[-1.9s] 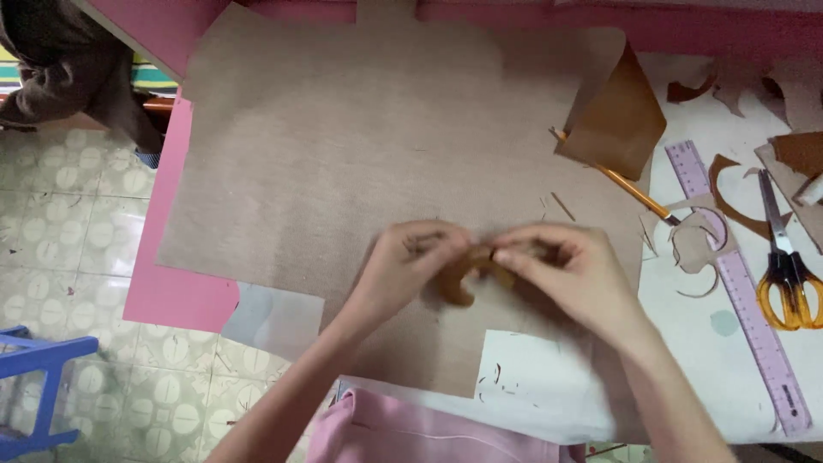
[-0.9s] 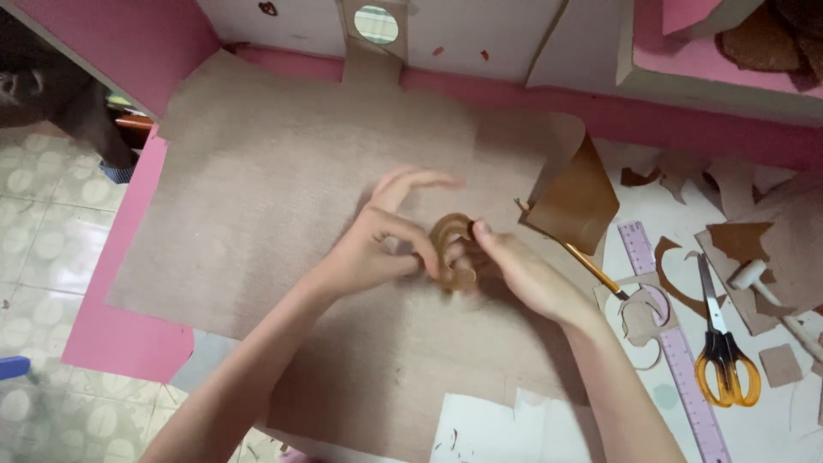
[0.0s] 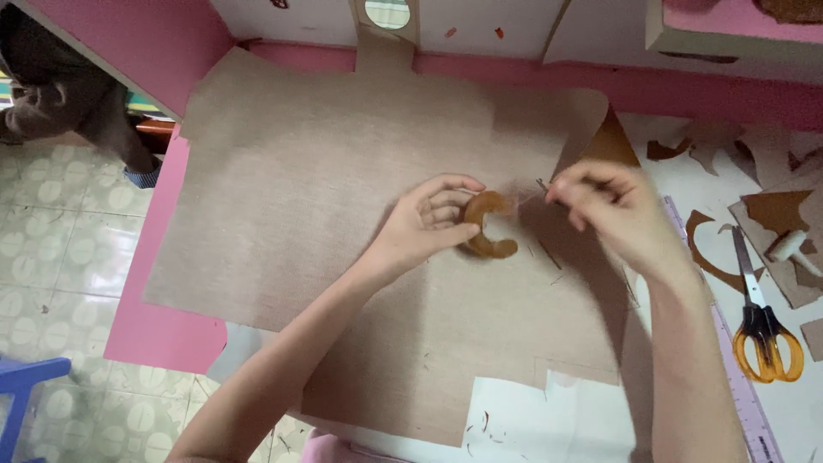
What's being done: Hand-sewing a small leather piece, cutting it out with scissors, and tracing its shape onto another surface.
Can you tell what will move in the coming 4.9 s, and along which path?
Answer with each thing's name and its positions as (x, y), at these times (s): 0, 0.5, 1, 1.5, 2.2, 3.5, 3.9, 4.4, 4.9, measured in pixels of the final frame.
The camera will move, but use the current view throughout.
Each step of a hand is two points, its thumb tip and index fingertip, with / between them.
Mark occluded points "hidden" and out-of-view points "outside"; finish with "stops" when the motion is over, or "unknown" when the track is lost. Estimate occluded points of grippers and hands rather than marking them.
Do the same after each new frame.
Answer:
C-shaped brown leather piece: (481, 224) (501, 232) (499, 260) (452, 307) (452, 300) (508, 325) (525, 336) (517, 315) (466, 262)
sewing needle with thread: (545, 192) (542, 199) (545, 197) (575, 307) (573, 306) (505, 336) (509, 345) (512, 338) (479, 296)
left hand: (477, 231)/(481, 193) (479, 223)/(487, 170) (491, 237)/(509, 224) (461, 267)/(465, 273) (427, 301)/(431, 267) (494, 323)/(495, 310) (501, 329)/(498, 321) (496, 326)/(498, 335) (466, 291)/(480, 295)
right hand: (557, 185)/(552, 199) (565, 186)/(547, 205) (561, 182)/(555, 210) (632, 307)/(614, 296) (583, 315)/(583, 315) (509, 336)/(514, 332) (517, 343)/(518, 350) (523, 346)/(520, 351) (488, 294)/(486, 290)

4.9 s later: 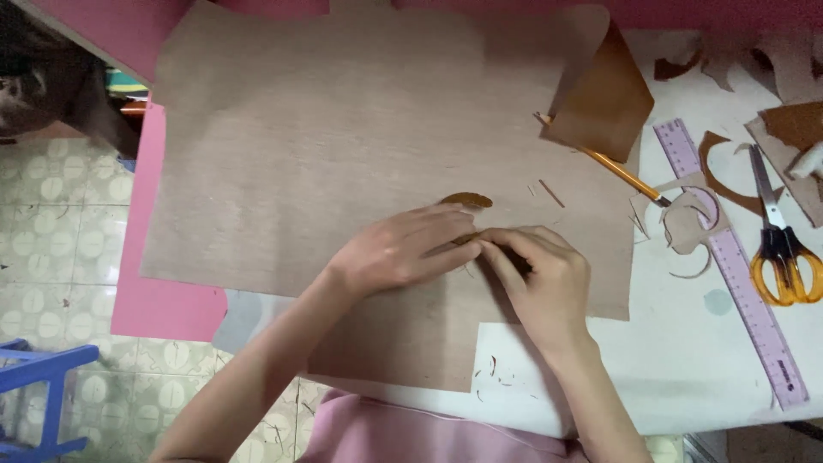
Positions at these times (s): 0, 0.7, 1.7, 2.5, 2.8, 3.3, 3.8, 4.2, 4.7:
C-shaped brown leather piece: (462, 205) (468, 205) (475, 213) (472, 217) (470, 215) (497, 276) (492, 310) (491, 325) (510, 329)
sewing needle with thread: (477, 237) (484, 248) (492, 251) (487, 253) (489, 251) (536, 250) (651, 222) (736, 231) (682, 265)
left hand: (464, 235)/(479, 237) (476, 259)/(484, 258) (482, 264)/(490, 264) (484, 264)/(487, 262) (483, 263)/(484, 261) (497, 278)/(503, 262) (479, 281)/(482, 273) (476, 291)/(479, 281) (483, 292)/(475, 267)
right hand: (487, 237)/(485, 233) (492, 252)/(482, 254) (496, 258)/(491, 260) (501, 262)/(490, 259) (497, 256)/(493, 247) (532, 252)/(524, 250) (669, 225)/(668, 221) (742, 240)/(734, 238) (697, 255)/(695, 257)

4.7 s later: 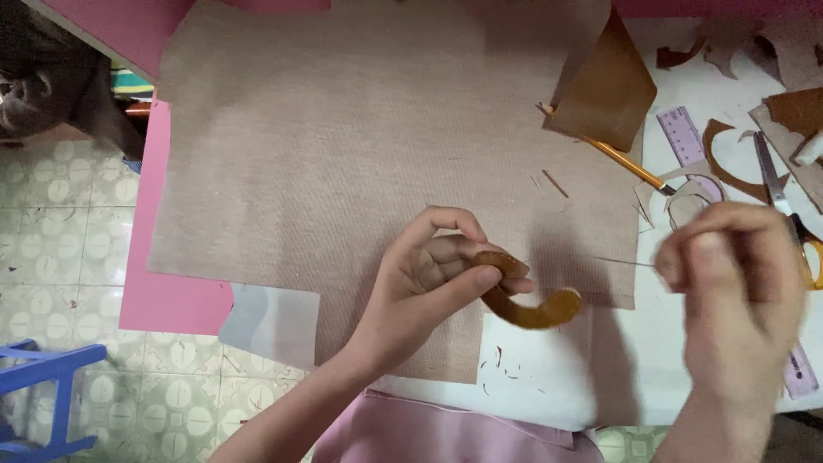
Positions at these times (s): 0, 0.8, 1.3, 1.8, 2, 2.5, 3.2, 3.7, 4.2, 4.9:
C-shaped brown leather piece: (517, 306) (488, 306) (481, 248) (459, 245) (469, 251) (455, 246) (473, 259) (482, 257) (483, 261) (476, 242)
sewing needle with thread: (688, 242) hidden hidden hidden (541, 271) (511, 261) (500, 232) (495, 221) (495, 226) (500, 247)
left hand: (489, 270)/(481, 246) (514, 250)/(524, 246) (501, 246)/(527, 227) (489, 242)/(500, 231) (508, 250)/(505, 245) (493, 249)/(488, 245) (499, 243)/(492, 235) (486, 223)/(491, 224) (487, 230)/(494, 233) (486, 249)/(493, 241)
right hand: (703, 233)/(701, 235) (534, 298)/(525, 310) (577, 249)/(565, 238) (751, 268)/(752, 271) (549, 288)/(554, 269) (527, 265)/(528, 267) (513, 241)/(508, 247) (500, 224)/(495, 225) (501, 231)/(497, 228) (518, 234)/(506, 234)

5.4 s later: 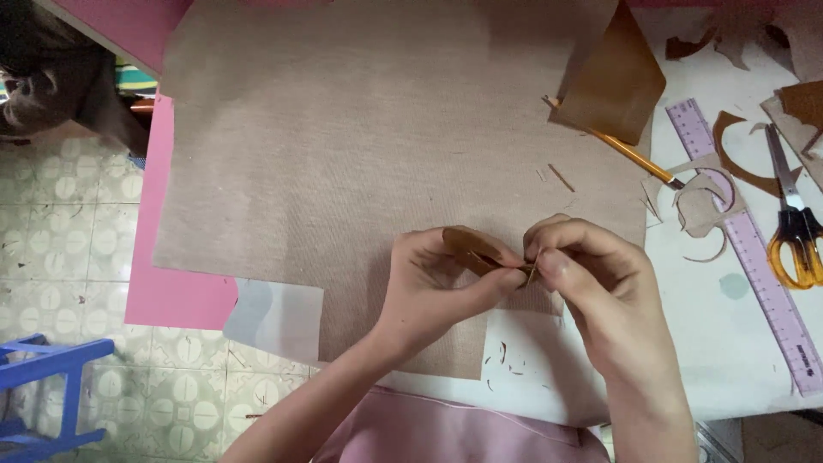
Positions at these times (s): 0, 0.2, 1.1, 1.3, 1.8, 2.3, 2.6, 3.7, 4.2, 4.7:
C-shaped brown leather piece: (481, 253) (479, 253) (470, 271) (467, 273) (474, 273) (480, 273) (498, 285) (485, 290) (482, 280) (482, 281)
sewing needle with thread: (536, 261) (557, 256) (568, 308) (571, 322) (568, 315) (571, 318) (574, 313) hidden hidden hidden
left hand: (521, 280)/(513, 265) (527, 285)/(526, 268) (528, 311)/(518, 311) (528, 313)/(528, 298) (530, 314)/(537, 294) (537, 313)/(537, 302) (558, 334)/(552, 292) (521, 333)/(515, 324) (520, 331)/(526, 290) (525, 302)/(524, 290)
right hand: (544, 256)/(536, 259) (561, 258)/(543, 266) (678, 300)/(676, 296) (592, 319)/(594, 317) (583, 311)/(595, 316) (587, 312)/(602, 315) (607, 316)/(579, 317) unknown

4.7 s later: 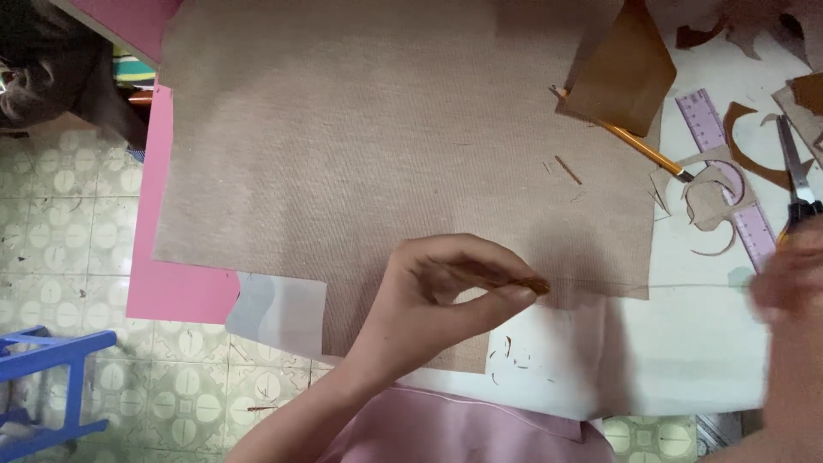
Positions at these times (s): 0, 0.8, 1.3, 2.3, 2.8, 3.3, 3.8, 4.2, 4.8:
C-shaped brown leather piece: (489, 275) (468, 265) (489, 265) (474, 256) (492, 239) (467, 260) (451, 264) (455, 262) (460, 265)
sewing needle with thread: hidden (532, 282) (498, 225) (481, 216) (531, 223) (687, 207) (608, 260) (539, 306) (544, 308)
left hand: (533, 297)/(533, 284) (515, 279)/(507, 265) (485, 229)/(499, 225) (476, 229)/(481, 229) (505, 252)/(509, 243) (511, 298)/(506, 295) (498, 303)/(495, 294) (508, 302)/(507, 290) (516, 306)/(510, 296)
right hand: (764, 285)/(738, 291) (538, 294)/(548, 299) (502, 235)/(501, 233) (492, 225)/(489, 218) (537, 222)/(528, 222) (705, 211)/(711, 206) (727, 294)/(738, 294) (542, 312)/(561, 313) (550, 307)/(565, 310)

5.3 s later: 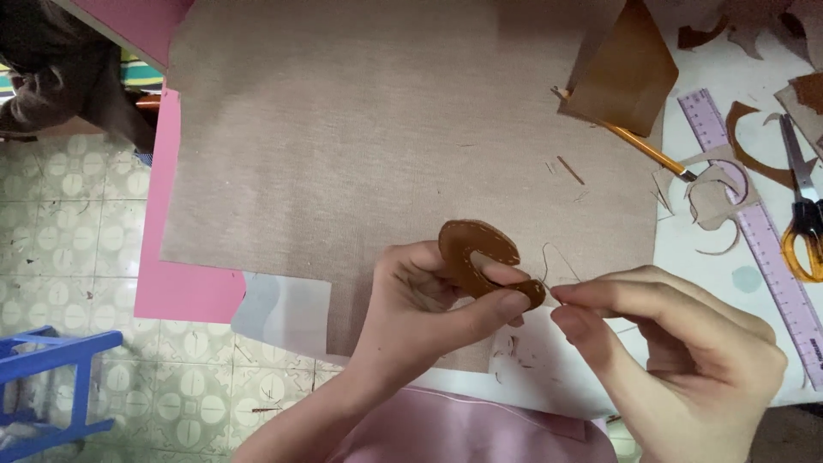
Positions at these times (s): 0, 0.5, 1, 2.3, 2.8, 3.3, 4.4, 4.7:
C-shaped brown leather piece: (465, 262) (461, 258) (469, 256) (468, 243) (450, 242) (435, 242) (455, 218) (453, 224)
sewing needle with thread: (549, 289) (545, 297) (541, 306) (739, 249) hidden hidden (547, 230) (507, 239)
left hand: (524, 300)/(520, 286) (517, 295)/(513, 284) (513, 305)/(518, 289) (505, 287)/(503, 240) (490, 281)/(469, 274) (473, 278)/(464, 258) (493, 238)/(494, 221) (492, 235)/(494, 224)
right hand: (555, 306)/(569, 295) (555, 306)/(567, 307) (553, 310)/(558, 311) (757, 248)/(759, 249) outside (754, 268)/(770, 269) (555, 248)/(561, 228) (523, 249)/(523, 257)

